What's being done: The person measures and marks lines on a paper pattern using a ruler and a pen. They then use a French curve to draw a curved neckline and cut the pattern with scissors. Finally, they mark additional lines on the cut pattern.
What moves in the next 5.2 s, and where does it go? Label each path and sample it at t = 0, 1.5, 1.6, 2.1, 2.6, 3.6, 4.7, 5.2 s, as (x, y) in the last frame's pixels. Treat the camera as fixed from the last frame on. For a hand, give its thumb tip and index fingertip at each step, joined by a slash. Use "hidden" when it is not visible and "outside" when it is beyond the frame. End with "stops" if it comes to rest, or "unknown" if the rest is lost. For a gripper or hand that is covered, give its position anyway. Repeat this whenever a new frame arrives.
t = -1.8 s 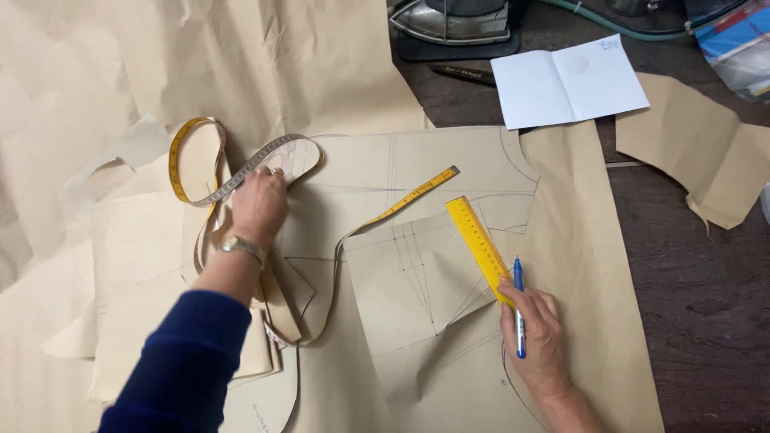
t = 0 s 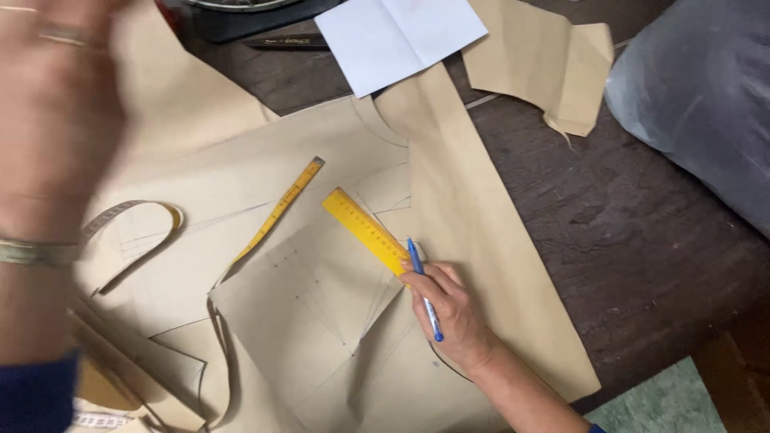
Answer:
yellow straight ruler: (391, 253) (396, 257) (397, 257) (401, 254) (437, 224) (591, 205) stops
blue and white pen: (425, 290) (428, 292) (428, 292) (426, 289) (466, 264) (477, 177) (470, 187) (453, 213)
clear pink French curve: hidden (426, 175) (426, 175) (426, 175) (426, 175) (417, 175) (397, 184) (391, 200)
right hand: (417, 283)/(402, 277) (426, 300)/(405, 277) (425, 295)/(407, 278) (432, 299)/(404, 277) (466, 282)/(445, 249) (472, 200)/(465, 172) (457, 204)/(453, 178) (435, 221)/(435, 203)

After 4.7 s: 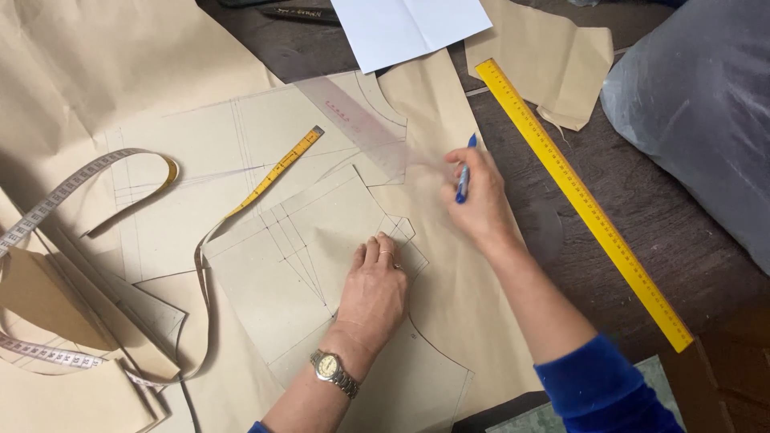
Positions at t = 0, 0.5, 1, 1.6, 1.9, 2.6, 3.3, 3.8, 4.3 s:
blue and white pen: (466, 170) (446, 195) (437, 190) (428, 188) (428, 185) stops
clear pink French curve: (395, 156) (388, 173) (382, 172) (374, 173) (374, 171) stops
right hand: (452, 185)/(449, 160) (429, 201)/(430, 183) (419, 194)/(422, 184) (415, 192)/(418, 188) (414, 189)/(416, 185) stops

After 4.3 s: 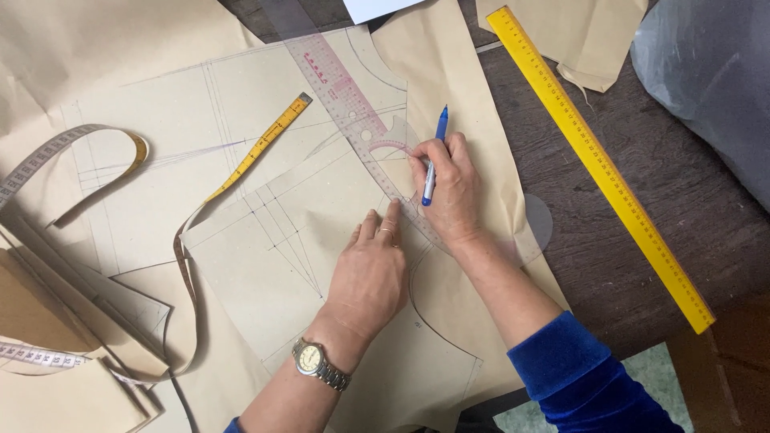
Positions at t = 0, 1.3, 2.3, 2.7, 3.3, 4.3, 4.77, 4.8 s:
blue and white pen: (436, 155) (436, 156) (442, 225) (445, 238) (446, 237) (425, 240) (420, 235) (421, 236)
paper bodice pattern piece with darts: (319, 292) (321, 291) (318, 289) (310, 272) (349, 293) stops
left hand: (388, 269)/(389, 242) (386, 270)/(386, 247) (389, 267)/(388, 246) (382, 256)/(386, 239) (394, 212)/(395, 208) (412, 213)/(413, 180) stops
right hand: (414, 159)/(419, 158) (416, 159)/(420, 156) (429, 214)/(413, 207) (434, 228)/(417, 223) (435, 226)/(420, 224) (411, 228)/(404, 213) stops

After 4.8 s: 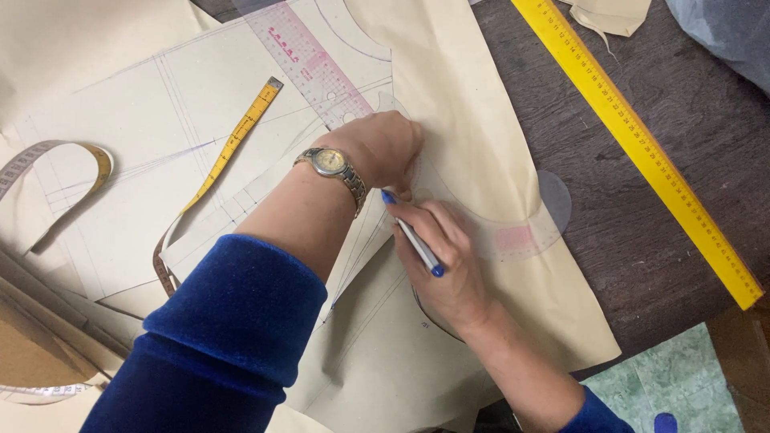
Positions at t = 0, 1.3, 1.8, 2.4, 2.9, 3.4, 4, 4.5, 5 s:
blue and white pen: (413, 233) (473, 280) (446, 221) (440, 218) (458, 189) (356, 111) (164, 85) stops
clear pink French curve: (351, 108) (350, 110) (358, 125) (353, 131) (374, 103) (391, 81) stops
paper bodice pattern piece with darts: (334, 313) (334, 313) (334, 313) (298, 320) (306, 298) (304, 278) stops
left hand: (405, 201)/(403, 163) (401, 200)/(394, 168) (393, 193)/(386, 183) (395, 244)/(390, 222) (398, 241)/(395, 228) (402, 244)/(396, 228) (414, 238)/(391, 199) (409, 244)/(389, 205) (400, 253)/(398, 231)
right hand: (400, 223)/(387, 206) (458, 266)/(449, 252) (435, 216)/(420, 202) (416, 229)/(410, 209) (440, 204)/(432, 178) (383, 126)/(334, 98) outside outside outside

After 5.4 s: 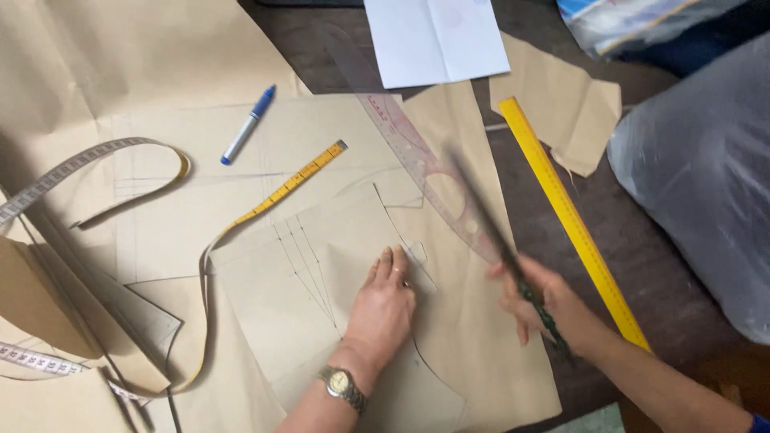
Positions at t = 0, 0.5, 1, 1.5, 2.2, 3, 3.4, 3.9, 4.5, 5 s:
green-handled tailor's scissors: (508, 259) (546, 371) (526, 380) (499, 357) (491, 356) (495, 358) (499, 361) (492, 358) stops
left hand: (401, 295)/(401, 286) (393, 293)/(397, 286) (386, 293)/(395, 284) (386, 295)/(396, 281) (389, 294)/(399, 284) (386, 294)/(399, 273) (392, 294)/(398, 269) (384, 294)/(399, 271) (386, 296)/(398, 288) (386, 296)/(398, 282)
right hand: (499, 298)/(506, 265) (532, 368)/(533, 395) (524, 375)/(505, 401) (495, 359)/(484, 384) (485, 365)/(487, 386) (485, 365)/(481, 382) (489, 353)/(494, 396) (487, 365)/(493, 391) (481, 369)/(469, 374) (483, 365)/(472, 378)

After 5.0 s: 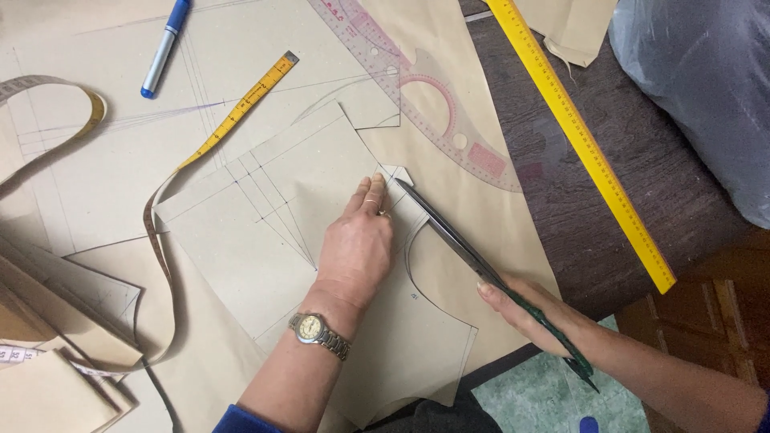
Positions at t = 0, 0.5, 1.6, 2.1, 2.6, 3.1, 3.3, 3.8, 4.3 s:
green-handled tailor's scissors: (488, 275) (479, 264) (480, 265) (472, 259) (512, 206) (492, 129) (491, 118) (487, 123) (498, 130)
paper bodice pattern piece with darts: (314, 265) (312, 264) (315, 265) (315, 265) (312, 265) (320, 259) (321, 259) (339, 265) (319, 279)
left hand: (369, 233)/(381, 216) (366, 233)/(379, 230) (369, 233)/(381, 234) (379, 226)/(379, 206) (380, 224)/(380, 200) (269, 182)/(229, 143) (258, 197)/(210, 149) (231, 206)/(212, 195) (151, 257)/(158, 269)
right hand: (480, 287)/(470, 303) (469, 275)/(490, 298) (469, 276)/(494, 298) (449, 249)/(451, 275) (489, 220)/(502, 231) (497, 176)/(515, 137) (492, 162)/(507, 119) (482, 163)/(495, 124) (375, 238)/(381, 181)

